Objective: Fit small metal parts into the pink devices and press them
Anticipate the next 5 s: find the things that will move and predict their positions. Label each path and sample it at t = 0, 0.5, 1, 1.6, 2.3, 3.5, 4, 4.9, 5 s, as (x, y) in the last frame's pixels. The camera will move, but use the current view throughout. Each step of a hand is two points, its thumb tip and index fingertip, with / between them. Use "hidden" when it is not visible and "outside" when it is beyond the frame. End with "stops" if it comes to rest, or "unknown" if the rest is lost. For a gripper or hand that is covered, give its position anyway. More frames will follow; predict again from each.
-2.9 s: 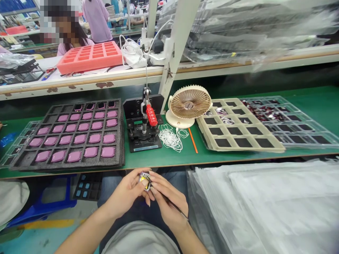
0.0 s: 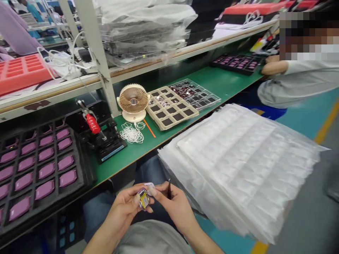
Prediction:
black tweezers: (169, 189) (153, 197) (144, 209) (142, 211) (133, 198) hidden (169, 105) (135, 188) (132, 190)
pink smartwatch body: (144, 200) (122, 196) (122, 192) (122, 194) (123, 191) (114, 207) (121, 194) (122, 210) (121, 213)
pink back cover: (150, 188) (131, 190) (124, 191) (124, 192) (123, 189) (114, 205) (121, 193) (122, 208) (121, 211)
left hand: (141, 195)/(148, 186) (120, 199)/(123, 185) (123, 201)/(121, 183) (123, 202)/(120, 183) (120, 189)/(120, 182) (112, 204)/(115, 194) (122, 192)/(122, 185) (120, 207)/(124, 201) (119, 207)/(124, 205)
right hand: (152, 188)/(154, 193) (133, 198)/(131, 191) (131, 198)/(125, 196) (131, 199)/(125, 197) (125, 196)/(126, 195) unknown

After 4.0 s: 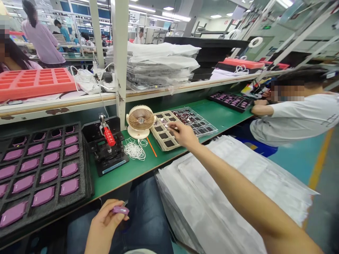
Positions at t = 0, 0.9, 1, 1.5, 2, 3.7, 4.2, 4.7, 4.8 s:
black tweezers: (173, 128) (139, 206) (136, 207) (137, 148) (109, 152) (119, 183) (66, 164) outside (28, 100)
pink smartwatch body: (120, 211) (123, 228) (122, 231) (118, 185) (117, 170) hidden hidden hidden hidden
pink smartwatch body: hidden hidden hidden hidden hidden (110, 171) outside outside outside
pink back cover: (121, 210) (123, 226) (122, 229) (118, 184) (117, 169) hidden hidden hidden hidden
red-handled toggle press lever: (109, 137) (109, 137) (109, 137) (109, 137) (108, 134) (101, 98) stops
left hand: (123, 209)/(122, 202) (120, 225)/(127, 219) (118, 226)/(127, 223) (118, 185)/(121, 182) (117, 171)/(121, 168) unknown
right hand: (169, 129)/(168, 126) (123, 238)/(130, 219) (122, 243)/(128, 221) (122, 153)/(121, 145) (97, 145)/(95, 138) (109, 177)/(100, 166) outside outside outside/(17, 103)

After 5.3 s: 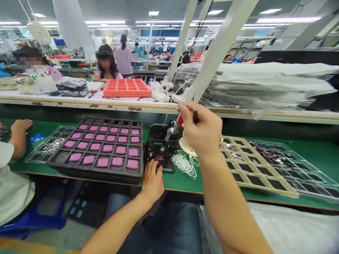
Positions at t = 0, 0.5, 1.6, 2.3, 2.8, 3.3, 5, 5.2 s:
black tweezers: (194, 115) hidden (183, 207) (189, 223) (189, 212) (189, 209) hidden hidden
pink smartwatch body: (135, 123) (134, 124) (146, 187) (151, 190) (155, 191) (154, 193) (159, 210) (160, 209)
red-handled toggle press lever: (181, 120) (178, 141) stops
left hand: (159, 178)/(164, 170) (139, 127)/(138, 124) (160, 186)/(155, 177) (165, 187)/(159, 179) (158, 181)/(161, 181) (164, 191)/(161, 182) (169, 208)/(164, 203) (169, 208)/(164, 201)

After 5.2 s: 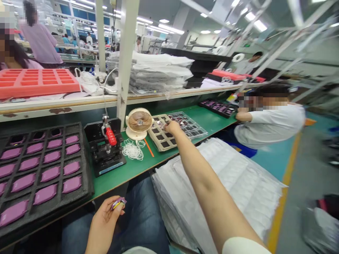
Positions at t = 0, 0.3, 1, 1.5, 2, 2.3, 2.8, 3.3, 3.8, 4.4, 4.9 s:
black tweezers: hidden (164, 127) (135, 185) (132, 187) (136, 195) (167, 219) (264, 169) (271, 163) (168, 213) (150, 224) (149, 227)
pink smartwatch body: (119, 204) (117, 190) (117, 188) (119, 188) (124, 197) (132, 211) (134, 211) (137, 212) (142, 217) (125, 206) (126, 207)
pink back cover: hidden hidden hidden hidden hidden hidden hidden (261, 166) (148, 206) (130, 206) (128, 206)
left hand: (121, 203)/(118, 197) (122, 192)/(119, 185) (114, 195)/(120, 185) (115, 195)/(122, 186) (119, 203)/(126, 194) (133, 212)/(131, 202) unknown

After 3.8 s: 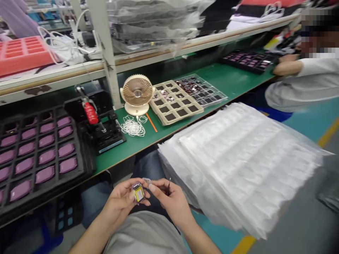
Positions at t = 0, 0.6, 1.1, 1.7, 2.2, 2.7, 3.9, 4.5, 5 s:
black tweezers: (169, 187) (146, 200) (145, 203) (138, 190) (135, 184) (136, 167) hidden (112, 154) (72, 131)
pink smartwatch body: hidden hidden hidden hidden hidden hidden (106, 136) (104, 144) outside
pink smartwatch body: (139, 193) (122, 183) (123, 184) (120, 179) (122, 179) (124, 178) (112, 161) hidden hidden
pink back cover: hidden hidden hidden hidden hidden hidden (106, 136) (104, 143) outside
pink back cover: (148, 181) (126, 183) (125, 182) (121, 177) (123, 178) (125, 177) (112, 160) hidden hidden
left hand: (137, 193)/(142, 182) (121, 189)/(120, 173) (124, 192)/(120, 174) (115, 175)/(117, 168) (118, 179)/(118, 170) (120, 180)/(125, 174) (109, 167)/(112, 159) (108, 138)/(111, 132) unknown
right hand: (148, 186)/(146, 186) (131, 191)/(127, 186) (132, 190)/(124, 186) (126, 184)/(125, 174) (124, 184)/(128, 188) (125, 169)/(131, 180) (108, 138)/(103, 135) (102, 151)/(94, 140) outside

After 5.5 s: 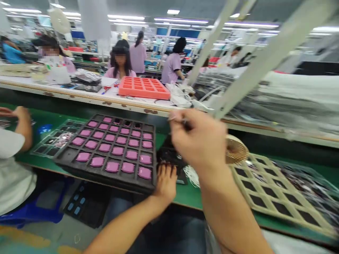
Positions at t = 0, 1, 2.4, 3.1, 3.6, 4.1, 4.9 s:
black tweezers: (182, 121) (263, 215) (217, 253) (212, 244) (222, 190) (274, 210) (285, 173)
pink smartwatch body: (137, 125) (140, 126) (166, 208) (173, 212) (175, 213) (175, 215) (171, 230)
right hand: (165, 114)/(165, 118) (231, 182)/(225, 179) (183, 224)/(189, 218) (185, 222)/(191, 218) (215, 181)/(211, 181) (263, 195)/(250, 194) (269, 180)/(279, 181)

